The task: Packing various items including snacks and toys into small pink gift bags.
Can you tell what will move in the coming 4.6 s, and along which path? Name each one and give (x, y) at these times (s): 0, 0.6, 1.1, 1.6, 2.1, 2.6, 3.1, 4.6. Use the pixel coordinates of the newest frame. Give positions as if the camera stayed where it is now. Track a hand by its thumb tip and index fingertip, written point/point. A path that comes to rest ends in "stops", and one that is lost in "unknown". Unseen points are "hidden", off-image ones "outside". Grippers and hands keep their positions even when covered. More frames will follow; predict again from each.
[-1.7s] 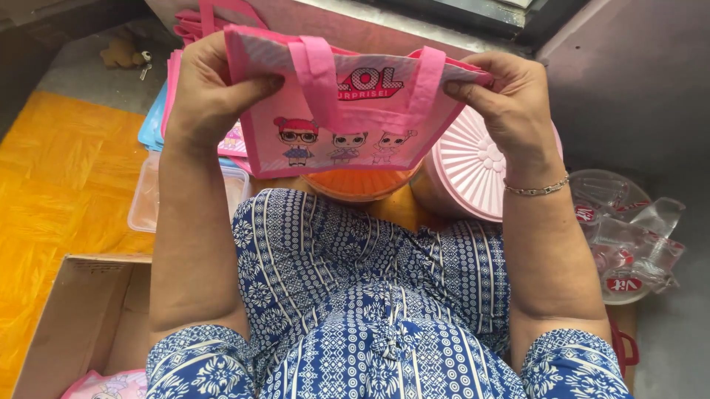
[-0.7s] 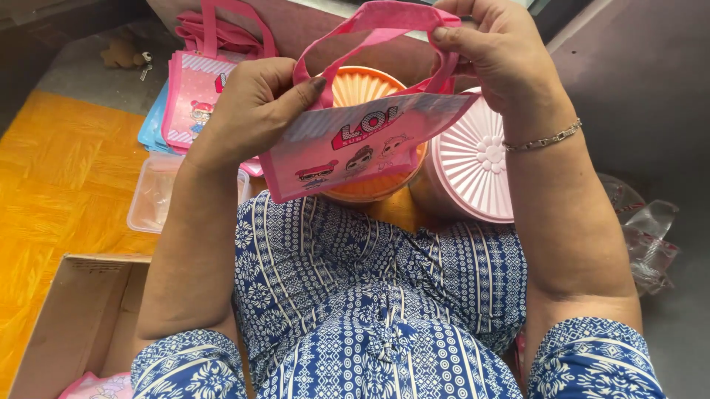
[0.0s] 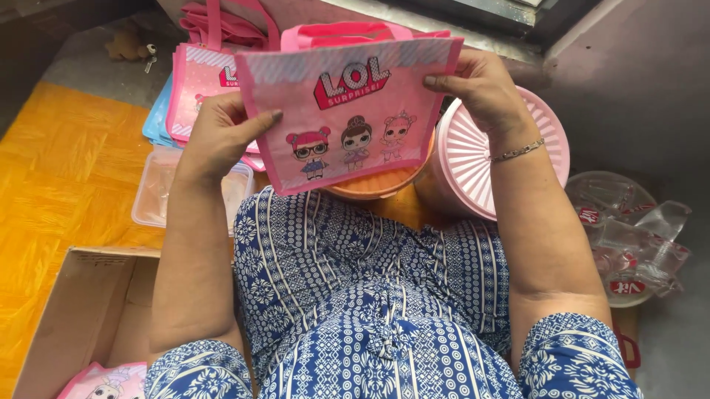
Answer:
pink LOL Surprise gift bag: (349, 113) (364, 110) (355, 120) (355, 119) (359, 117) (359, 113) (355, 114) (341, 144)
dark feather duster: hidden hidden hidden hidden hidden (580, 160) (486, 121) (387, 122)
left hand: (273, 117)/(277, 113) (317, 130)/(294, 104) (320, 112)/(308, 95) (298, 133)/(296, 118) (293, 127)/(310, 127) (301, 123)/(322, 118) (291, 137)/(306, 119) (305, 137)/(311, 122)
right hand: (429, 87)/(425, 63) (444, 54)/(440, 35) (387, 82)/(420, 32) (530, 168)/(525, 162) (530, 301)/(530, 301) (541, 284)/(520, 302) (488, 243)/(485, 211) (459, 254)/(450, 224)

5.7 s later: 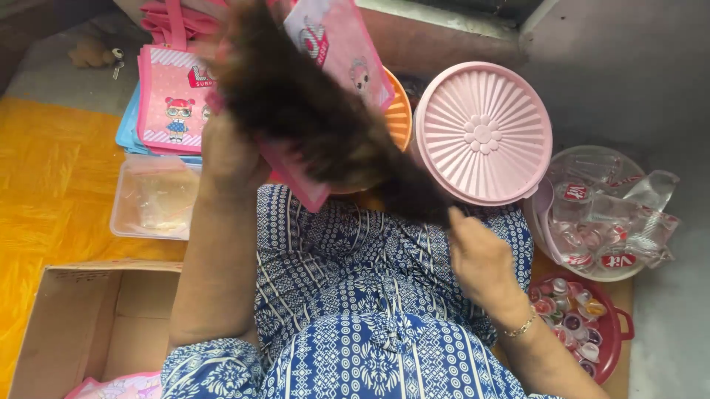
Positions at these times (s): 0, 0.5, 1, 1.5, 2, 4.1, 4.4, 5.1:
pink LOL Surprise gift bag: (322, 78) (321, 27) (317, 53) (284, 75) (327, 105) (142, 249) outside outside
dark feather duster: (327, 127) (389, 163) (414, 215) (585, 100) hidden hidden hidden hidden
left hand: (248, 75)/(267, 63) (244, 9)/(268, 6) (259, 1)/(279, 1) outside (271, 65)/(293, 49) unknown
right hand: (451, 229)/(445, 207) (497, 255)/(486, 224) (531, 301)/(523, 275) (578, 228)/(585, 212) (547, 286)/(549, 283) (131, 307)/(125, 239) (46, 323)/outside (153, 366)/(119, 323)

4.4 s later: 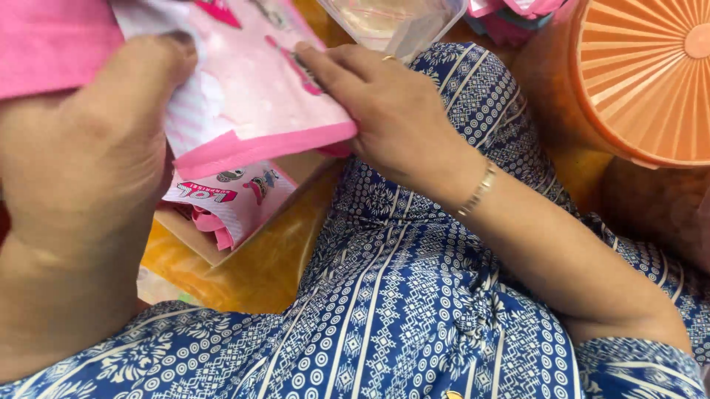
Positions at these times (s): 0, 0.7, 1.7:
pink LOL Surprise gift bag: (250, 78) (223, 147) (267, 144)
right hand: (334, 106)/(305, 47) (320, 192)/(316, 133) (345, 182)/(342, 148)

